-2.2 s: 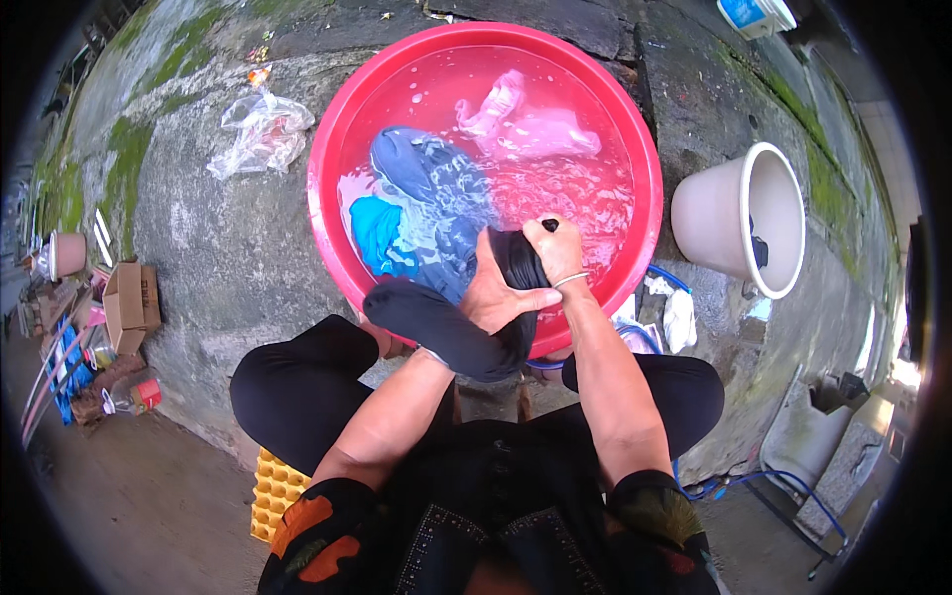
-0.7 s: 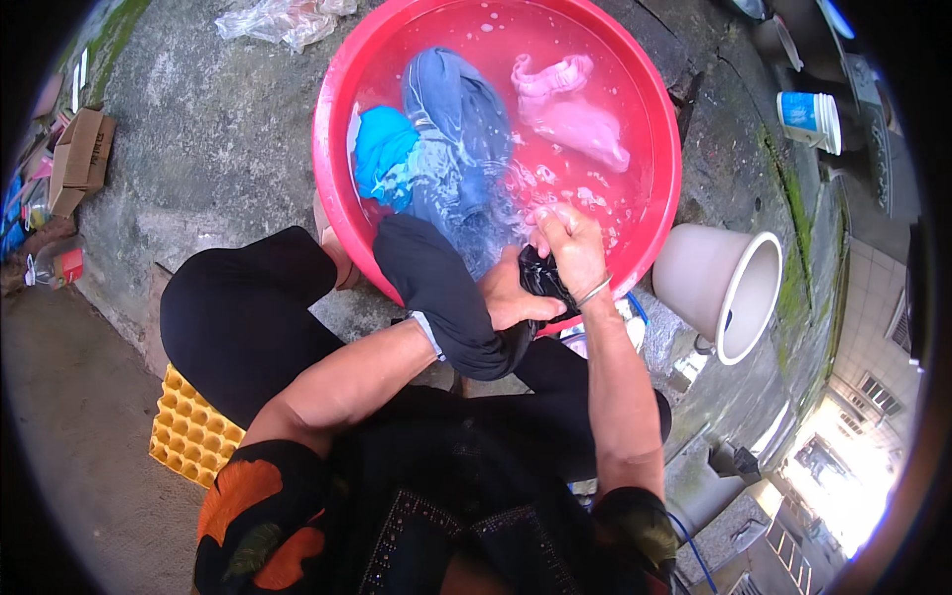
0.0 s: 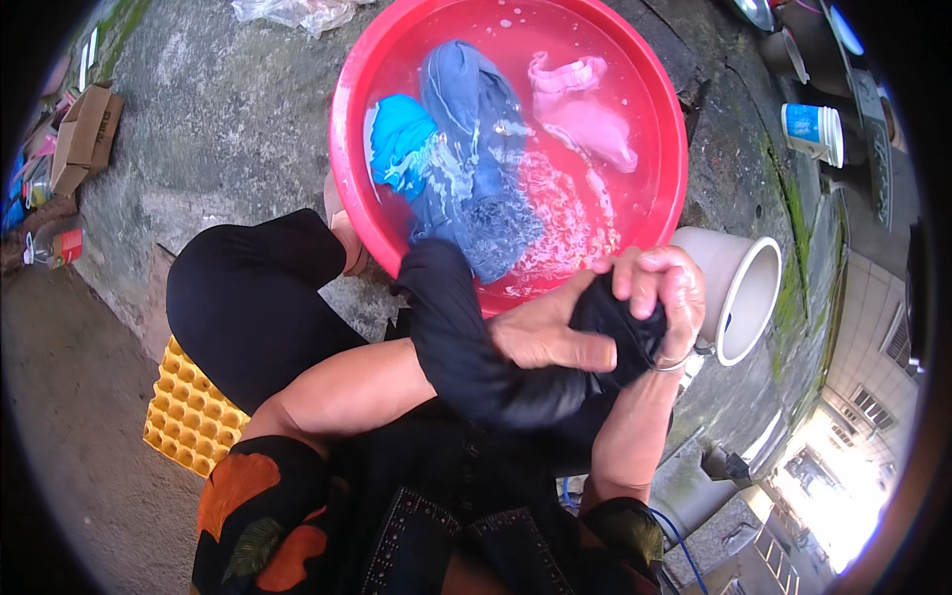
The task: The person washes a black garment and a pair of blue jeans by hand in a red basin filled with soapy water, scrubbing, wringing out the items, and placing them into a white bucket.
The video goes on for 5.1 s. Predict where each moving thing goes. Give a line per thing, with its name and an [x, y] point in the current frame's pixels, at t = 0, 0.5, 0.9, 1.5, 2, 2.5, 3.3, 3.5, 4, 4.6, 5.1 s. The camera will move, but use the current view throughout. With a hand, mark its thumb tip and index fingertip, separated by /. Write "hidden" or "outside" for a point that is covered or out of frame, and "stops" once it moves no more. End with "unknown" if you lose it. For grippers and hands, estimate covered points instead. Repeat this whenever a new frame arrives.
black garment: [498, 387] [465, 364] [471, 323] [479, 312] [498, 317] [592, 243] [585, 312] [600, 374] [531, 256] [624, 316] [757, 312]
left hand: [626, 362]/[637, 308] [587, 360]/[572, 295] [576, 318]/[553, 240] [562, 378]/[589, 316] [540, 289]/[535, 263] [492, 137]/[513, 145] [620, 363]/[672, 289] [618, 403]/[669, 351] [545, 159]/[536, 114] [663, 226]/[644, 172] [575, 162]/[562, 141]
right hand: [684, 272]/[642, 261] [571, 237]/[559, 253] [557, 215]/[542, 227] [614, 222]/[580, 220] [416, 453]/[404, 421] [721, 147]/[722, 139] [518, 174]/[521, 175] [503, 209]/[506, 204] [568, 221]/[607, 149] [631, 291]/[641, 273] [772, 339]/[776, 343]

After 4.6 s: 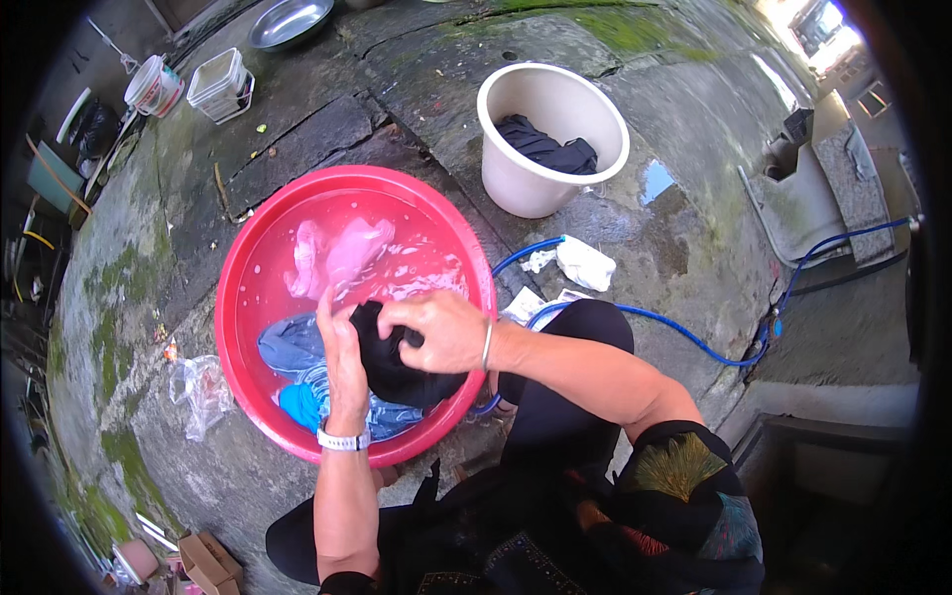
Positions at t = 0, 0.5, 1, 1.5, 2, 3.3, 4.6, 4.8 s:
black garment: [405, 372] [561, 119] [582, 137] stops
blue jeans: [305, 354] [305, 354] [305, 354] [343, 379] [340, 368] [359, 362] [325, 180] [287, 251]
left hand: [337, 320]/[331, 289] [319, 339]/[316, 329] [294, 382]/[289, 380] [360, 424]/[352, 414] [414, 404]/[397, 398] [385, 414]/[346, 394] [58, 177]/[58, 125] [98, 276]/[107, 232]
right hand: [408, 341]/[393, 330] [594, 99]/[603, 91] [435, 313]/[430, 304] [410, 363]/[414, 340] [387, 317]/[379, 302] [422, 353]/[420, 330] unknown

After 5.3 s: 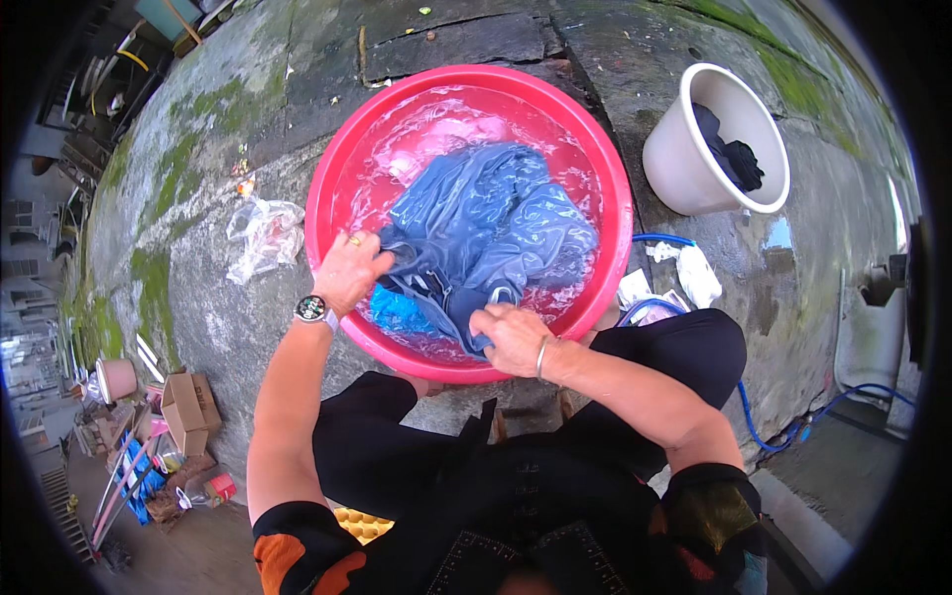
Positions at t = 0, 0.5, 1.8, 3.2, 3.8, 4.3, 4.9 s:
blue jeans: [483, 231] [458, 244] [481, 253] [476, 253] [488, 220] [471, 247] [491, 222]
left hand: [376, 268]/[381, 263] [375, 327]/[377, 300] [460, 242]/[442, 224] [390, 267]/[392, 264] [448, 235]/[440, 228] [415, 267]/[413, 261] [434, 225]/[426, 217]
right hand: [491, 347]/[481, 331] [512, 263]/[504, 236] [514, 184]/[527, 158] [538, 212]/[537, 201] [529, 158]/[523, 151] [543, 253]/[538, 248] [550, 149]/[551, 142]

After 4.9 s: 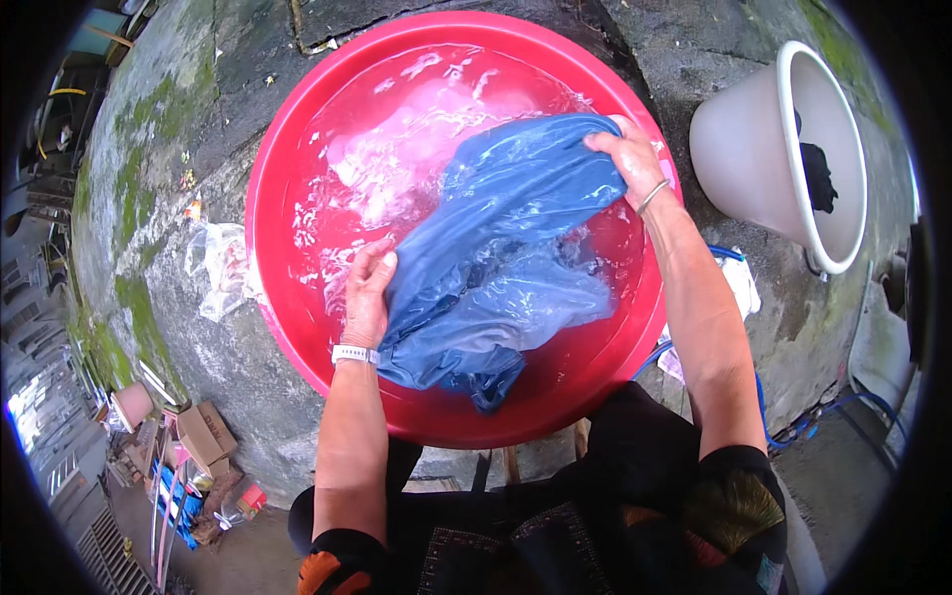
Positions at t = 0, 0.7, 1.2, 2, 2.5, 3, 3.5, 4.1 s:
blue jeans: [488, 256] [502, 281] [490, 282] [498, 259] [512, 279] [495, 269] [508, 268] [507, 297]
left hand: [410, 263]/[400, 242] [403, 253]/[443, 237] [408, 242]/[421, 227] [405, 226]/[438, 218] [384, 252]/[428, 228] [380, 233]/[416, 217] [380, 243]/[429, 224] [420, 196]/[460, 184]
right hand: [569, 144]/[569, 126] [393, 300]/[420, 292] [493, 203]/[510, 166] [543, 125]/[571, 108] [375, 326]/[394, 302] [517, 145]/[541, 132] [394, 314]/[398, 285] [546, 213]/[548, 214]

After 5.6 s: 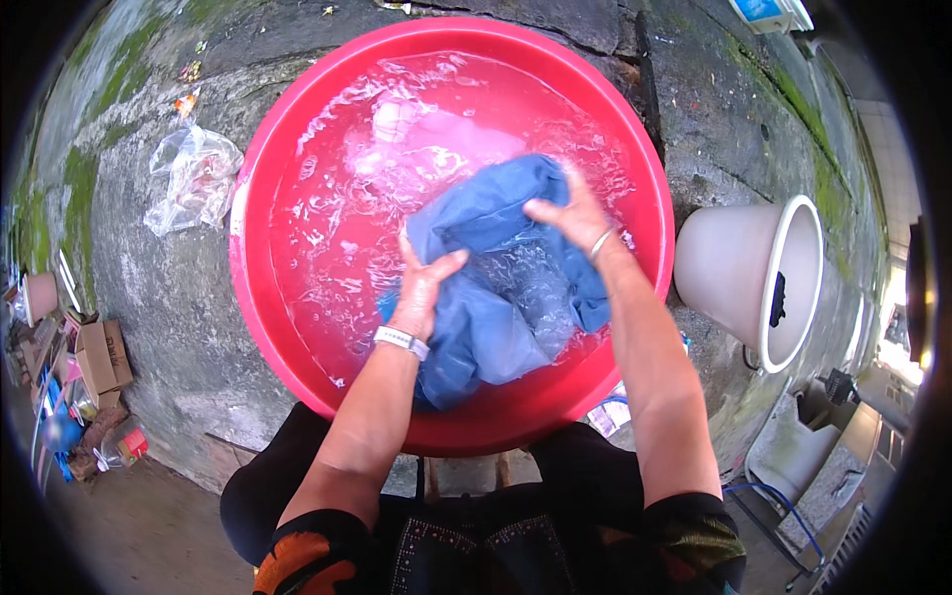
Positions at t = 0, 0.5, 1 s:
blue jeans: [498, 275] [498, 298] [489, 310]
left hand: [451, 249]/[438, 223] [432, 250]/[460, 236] [451, 222]/[443, 212]
right hand: [533, 206]/[544, 178] [416, 265]/[442, 254] [499, 222]/[509, 210]

